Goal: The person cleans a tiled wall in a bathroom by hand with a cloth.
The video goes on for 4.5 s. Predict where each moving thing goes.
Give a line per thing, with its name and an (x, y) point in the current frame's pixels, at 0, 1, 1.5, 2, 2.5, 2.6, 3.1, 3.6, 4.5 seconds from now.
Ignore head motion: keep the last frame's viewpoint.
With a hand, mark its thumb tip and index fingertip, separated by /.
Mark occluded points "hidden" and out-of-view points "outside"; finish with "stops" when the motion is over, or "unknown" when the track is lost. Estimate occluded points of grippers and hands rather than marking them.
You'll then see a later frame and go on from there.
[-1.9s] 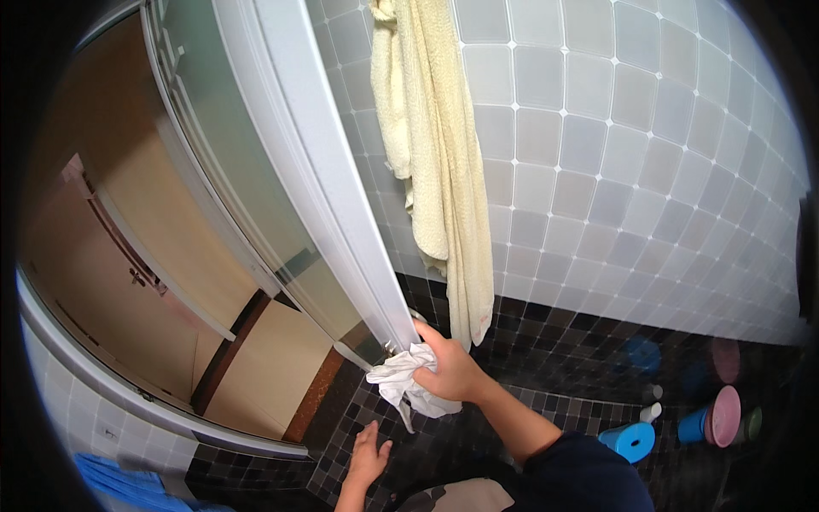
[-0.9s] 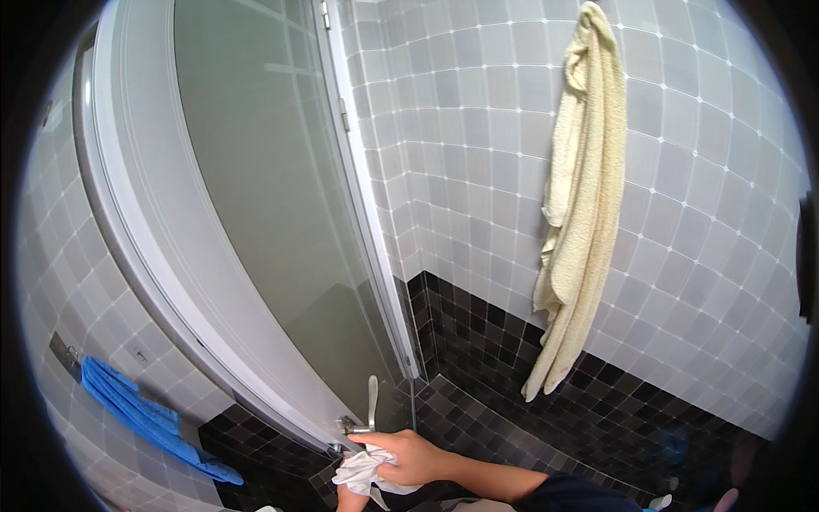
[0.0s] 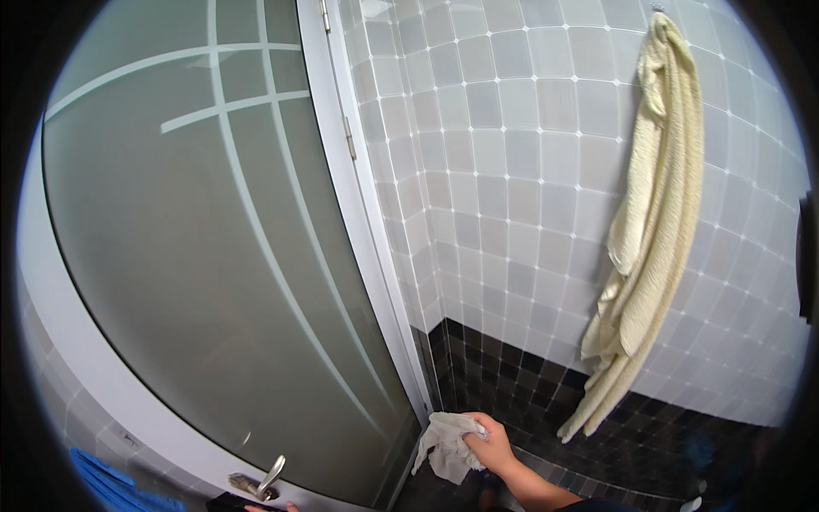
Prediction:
white cleaning cloth: (450, 445) (403, 198) (409, 126) (444, 206) (470, 132) (455, 70) (455, 157) (561, 183) (535, 330)
white-framed frosted glass door: (211, 256) (256, 149) stops
left hand: (293, 505)/(249, 508) (403, 321)/(387, 291) (392, 133)/(385, 112) (438, 203)/(432, 178) (463, 165)/(449, 141) (449, 100)/(436, 80) (462, 187)/(440, 166) (547, 214)/(544, 178) (514, 342)/(518, 312)
right hand: (464, 436)/(459, 418) (382, 218)/(389, 189) (378, 146)/(388, 120) (444, 230)/(438, 214) (461, 161)/(449, 143) (448, 103)/(437, 85) (447, 189)/(439, 166) (540, 224)/(534, 194) (519, 346)/(518, 326)

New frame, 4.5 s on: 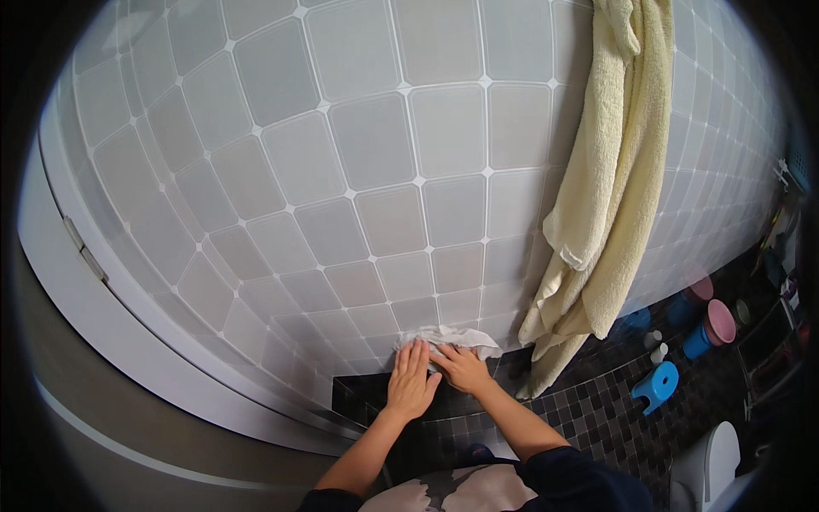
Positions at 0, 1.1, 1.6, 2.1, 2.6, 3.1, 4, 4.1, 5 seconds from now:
white cleaning cloth: (450, 343) (361, 343) (428, 184) (436, 91) (204, 28) outside (418, 320) (412, 338) (592, 388)
left hand: (439, 372)/(422, 338) (355, 363)/(327, 349) (429, 224)/(389, 177) (433, 111)/(385, 44) (198, 23)/(160, 10) outside (410, 342)/(410, 315) (406, 360)/(404, 336) (533, 422)/(532, 403)
right hand: (440, 365)/(426, 347) (356, 360)/(348, 346) (416, 249)/(421, 219) (473, 369)/(471, 345) (501, 370)/(497, 358) (521, 387)/(516, 378) (476, 413)/(468, 407) (483, 415)/(477, 409) (595, 390)/(596, 366)

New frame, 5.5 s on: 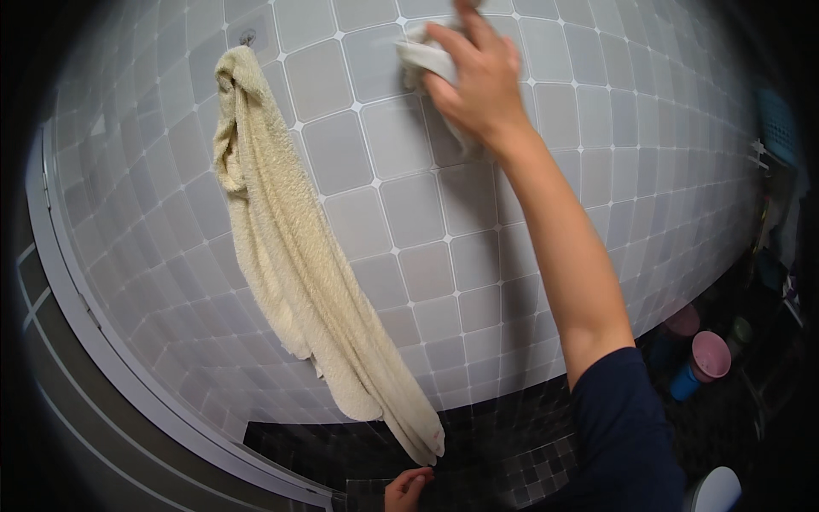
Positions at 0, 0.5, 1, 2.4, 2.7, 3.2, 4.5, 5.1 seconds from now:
white cleaning cloth: (434, 74) (451, 337) (578, 137) (583, 86) (377, 111) (495, 13) (380, 19) (665, 113)
left hand: (424, 476)/(430, 469) (377, 508)/(383, 502) (418, 505)/(425, 500) (489, 250)/(462, 221) (490, 248)/(461, 222) (484, 254)/(458, 226) stops
right hand: (431, 80)/(430, 37) (458, 355)/(442, 334) (555, 157)/(580, 121) (573, 118)/(580, 72) (395, 159)/(373, 107) (489, 37)/outside (392, 58)/(376, 14) (655, 119)/(666, 94)

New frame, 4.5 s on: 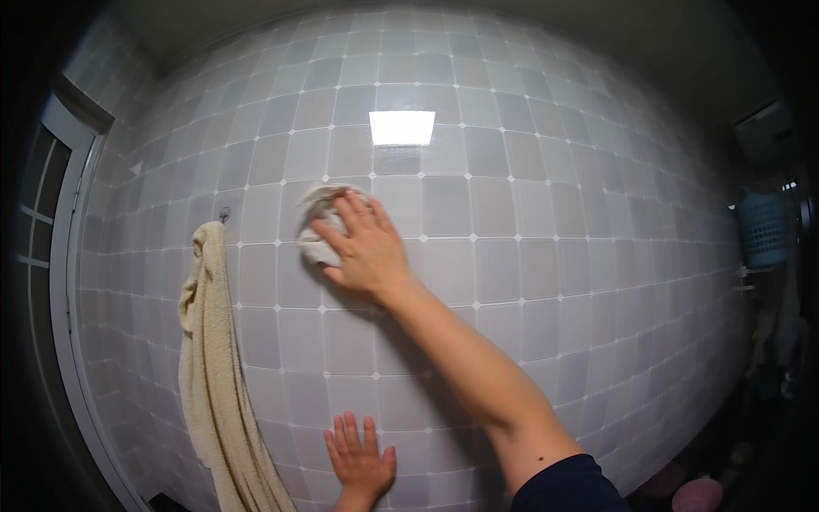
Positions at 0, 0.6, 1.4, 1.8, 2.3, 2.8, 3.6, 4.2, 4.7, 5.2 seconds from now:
white cleaning cloth: (325, 227) (621, 298) (409, 295) (624, 259) (625, 313) (415, 401) (656, 385) (399, 451) (339, 496) (589, 425)
left hand: (391, 448)/(366, 420) (388, 448)/(365, 418) (383, 448)/(353, 418) (381, 448)/(347, 419) (376, 446)/(346, 418) (381, 446)/(350, 417) (374, 447)/(339, 420) (380, 490)/(365, 452) outside/(336, 500) (599, 462)/(592, 431)
right hand: (329, 265)/(322, 222) (609, 308)/(623, 276) (413, 340)/(407, 290) (612, 268)/(627, 240) (611, 322)/(631, 293) (419, 437)/(414, 405) (649, 388)/(665, 372) (381, 481)/(383, 456) outside/(342, 502) (569, 453)/(582, 428)

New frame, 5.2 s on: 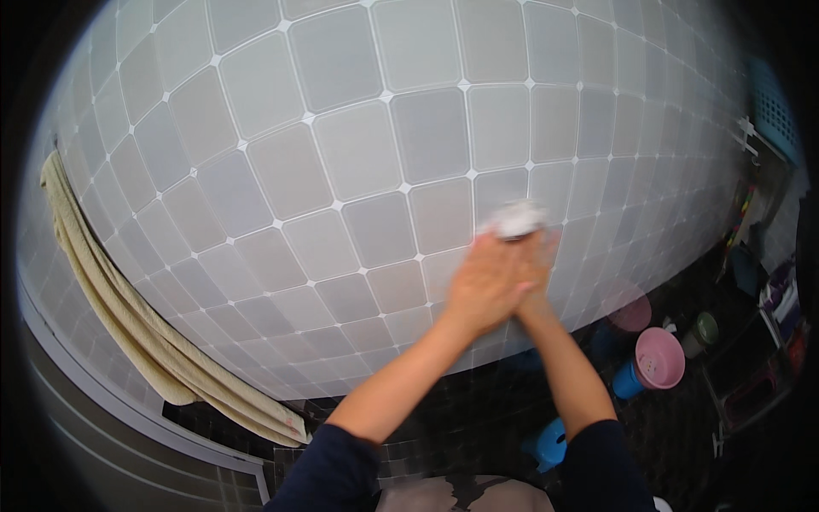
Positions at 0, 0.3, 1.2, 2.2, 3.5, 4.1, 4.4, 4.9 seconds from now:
white cleaning cloth: (517, 224) (640, 230) (238, 364) (577, 304) (413, 372) (526, 345) (387, 394) (332, 399)
left hand: (528, 286)/(514, 236) (635, 279)/(640, 235) (267, 383)/(243, 366) (579, 346)/(570, 311) (438, 402)/(413, 376) (522, 393)/(512, 363) (394, 418)/(385, 390) (303, 420)/(296, 397)
right hand: (493, 259)/(509, 226) (611, 259)/(630, 241) (260, 381)/(243, 364) unknown

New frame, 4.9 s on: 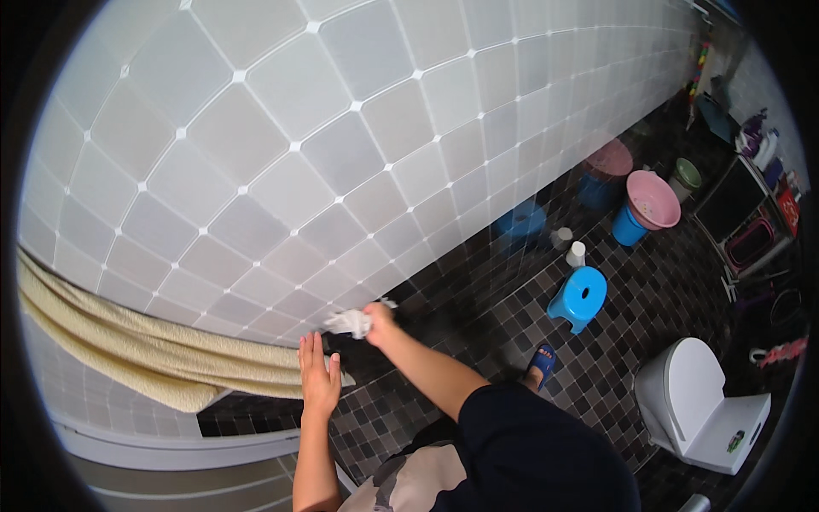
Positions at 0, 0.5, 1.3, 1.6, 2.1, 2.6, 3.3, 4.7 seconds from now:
white cleaning cloth: (353, 321) (539, 197) (446, 211) (561, 63) (448, 97) (550, 15) outside outside
left hand: (335, 355)/(317, 332) (364, 233)/(354, 197) (344, 203)/(321, 171) (351, 208)/(326, 177) (354, 208)/(330, 177) (352, 209)/(333, 176) stops
right hand: (364, 304)/(360, 303) (545, 170)/(545, 167) (432, 240)/(426, 214) (530, 79)/(555, 51) (443, 140)/(427, 101) (526, 41)/(536, 6) (538, 25)/outside (498, 7)/outside

